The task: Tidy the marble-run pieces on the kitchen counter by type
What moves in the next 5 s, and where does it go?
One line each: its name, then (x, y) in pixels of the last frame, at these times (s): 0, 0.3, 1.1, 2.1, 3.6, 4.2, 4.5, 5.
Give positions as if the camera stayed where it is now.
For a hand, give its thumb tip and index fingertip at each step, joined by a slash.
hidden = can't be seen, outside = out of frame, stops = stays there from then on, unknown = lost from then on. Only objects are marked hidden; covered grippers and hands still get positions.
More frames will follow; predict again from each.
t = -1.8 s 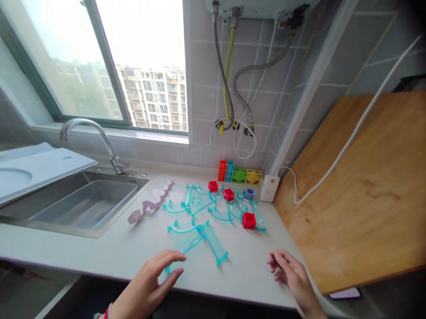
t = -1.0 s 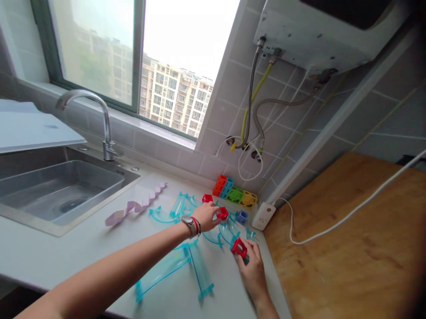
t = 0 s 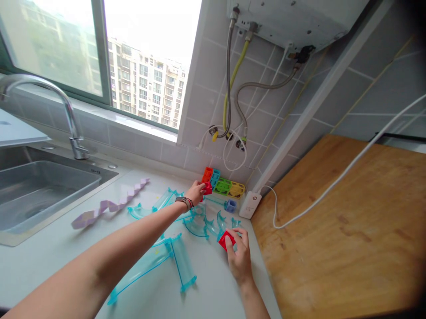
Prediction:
red cube block: (226, 240) (228, 243) (237, 242) (227, 223) (173, 210) (176, 212) (173, 209) (181, 193)
red cube block: (203, 196) (200, 190) (186, 193) (139, 222) (152, 220) (151, 228) (149, 227) (149, 216)
red cube block: (207, 189) (201, 176) (192, 174) (168, 202) (168, 217) (169, 219) (167, 217) (172, 208)
left hand: (207, 191)/(206, 187) (201, 178)/(200, 176) (194, 177)/(195, 180) (162, 204)/(165, 213) (169, 227)/(172, 197) (167, 229)/(174, 201) (166, 224)/(170, 197) (169, 228)/(163, 190)
right hand: (229, 238)/(226, 231) (231, 240)/(225, 233) (240, 238)/(237, 235) (230, 219)/(222, 216) (173, 225)/(171, 200) (173, 226)/(171, 204) (173, 227)/(177, 195) (179, 208)/(183, 194)

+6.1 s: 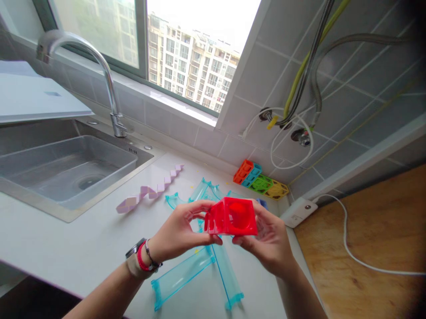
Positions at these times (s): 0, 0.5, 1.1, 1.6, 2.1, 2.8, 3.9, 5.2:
red cube block: (238, 216) (237, 212) (201, 190) (212, 151) (216, 156) (212, 148) stops
red cube block: (212, 222) (214, 218) (186, 208) (199, 163) (205, 167) (201, 163) stops
red cube block: (220, 219) (220, 215) (196, 200) (202, 156) (208, 161) (204, 156) stops
small blue block: (262, 204) (262, 204) (262, 204) (262, 204) (262, 204) (262, 204) (256, 200) (271, 191)
left hand: (222, 244)/(222, 211) (224, 236)/(226, 206) (219, 228)/(217, 197) (215, 234)/(220, 227) (215, 235)/(219, 228) stops
right hand: (232, 241)/(236, 207) (233, 234)/(237, 202) (246, 208)/(234, 189) (236, 164)/(233, 155) (238, 166)/(235, 157) (251, 178)/(254, 162) (260, 208)/(250, 200) (264, 184)/(264, 182)

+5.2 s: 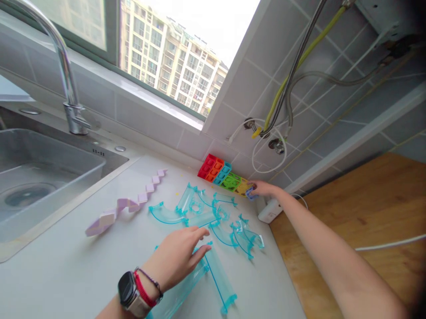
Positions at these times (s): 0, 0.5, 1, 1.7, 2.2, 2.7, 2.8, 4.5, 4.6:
lilac snake twist puzzle: (131, 205) (131, 205) (131, 205) (131, 205) (131, 205) (131, 205) (131, 205) (155, 188) (154, 198)
left hand: (209, 246)/(210, 239) (212, 247)/(212, 243) (211, 248)/(211, 244) (211, 247)/(211, 243) (212, 247)/(211, 243) (210, 246)/(212, 240) (211, 246)/(212, 240) (163, 197)/(161, 187) unknown
right hand: (245, 187)/(245, 185) (251, 191)/(252, 188) (254, 188)/(255, 184) (244, 184)/(243, 180) (247, 187)/(246, 180) (246, 214)/(245, 207) (247, 225)/(246, 217) (228, 258)/(221, 256) (228, 257)/(222, 255)

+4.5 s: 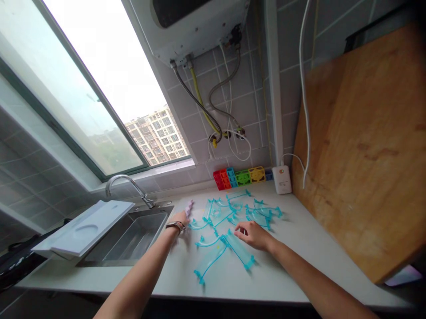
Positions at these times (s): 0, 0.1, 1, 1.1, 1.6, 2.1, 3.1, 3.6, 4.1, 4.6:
lilac snake twist puzzle: (187, 213) (187, 218) outside outside outside outside outside outside outside outside
right hand: (236, 233)/(235, 234) (236, 232)/(235, 233) outside outside unknown

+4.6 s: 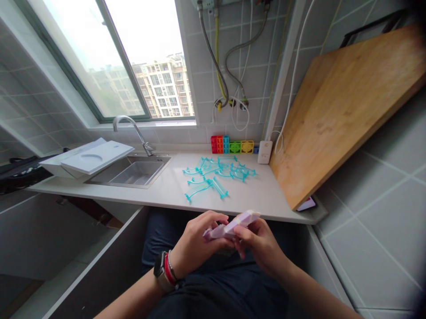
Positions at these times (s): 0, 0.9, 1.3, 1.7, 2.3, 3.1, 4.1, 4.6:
lilac snake twist puzzle: (220, 231) (224, 227) (227, 226) (225, 231) (225, 229) (226, 234) (229, 239) (237, 233)
left hand: (233, 244)/(232, 227) (230, 238)/(232, 219) (227, 239)/(233, 222) (231, 248)/(234, 224) (224, 236)/(225, 227) (235, 242)/(237, 241) (233, 257)/(237, 242) (222, 232)/(225, 224)
right hand: (234, 230)/(232, 236) (233, 230)/(230, 226) (236, 231)/(233, 232) (234, 230)/(229, 228) (230, 238)/(236, 233) (234, 236)/(233, 233) (234, 240)/(232, 241) (232, 231)/(233, 228)

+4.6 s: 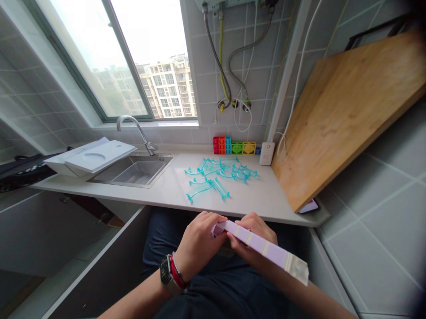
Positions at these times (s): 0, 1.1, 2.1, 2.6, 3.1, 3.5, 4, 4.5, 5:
lilac snake twist puzzle: (240, 234) (250, 225) (256, 222) (266, 218) (273, 230) (263, 218) (253, 216) (253, 215) (255, 220)
left hand: (224, 233)/(227, 224) (231, 240)/(237, 233) (229, 233)/(229, 224) (237, 244)/(236, 218) (237, 241)/(233, 254) (244, 257)/(235, 260) (241, 265)/(238, 250) (235, 252)/(231, 246) (225, 238)/(224, 237)
right hand: (234, 232)/(235, 229) (236, 236)/(232, 230) (233, 230)/(237, 228) (236, 230)/(235, 228) (235, 245)/(236, 246) (239, 236)/(246, 251) (231, 245)/(235, 249) (230, 239)/(235, 245) (227, 237)/(232, 241)

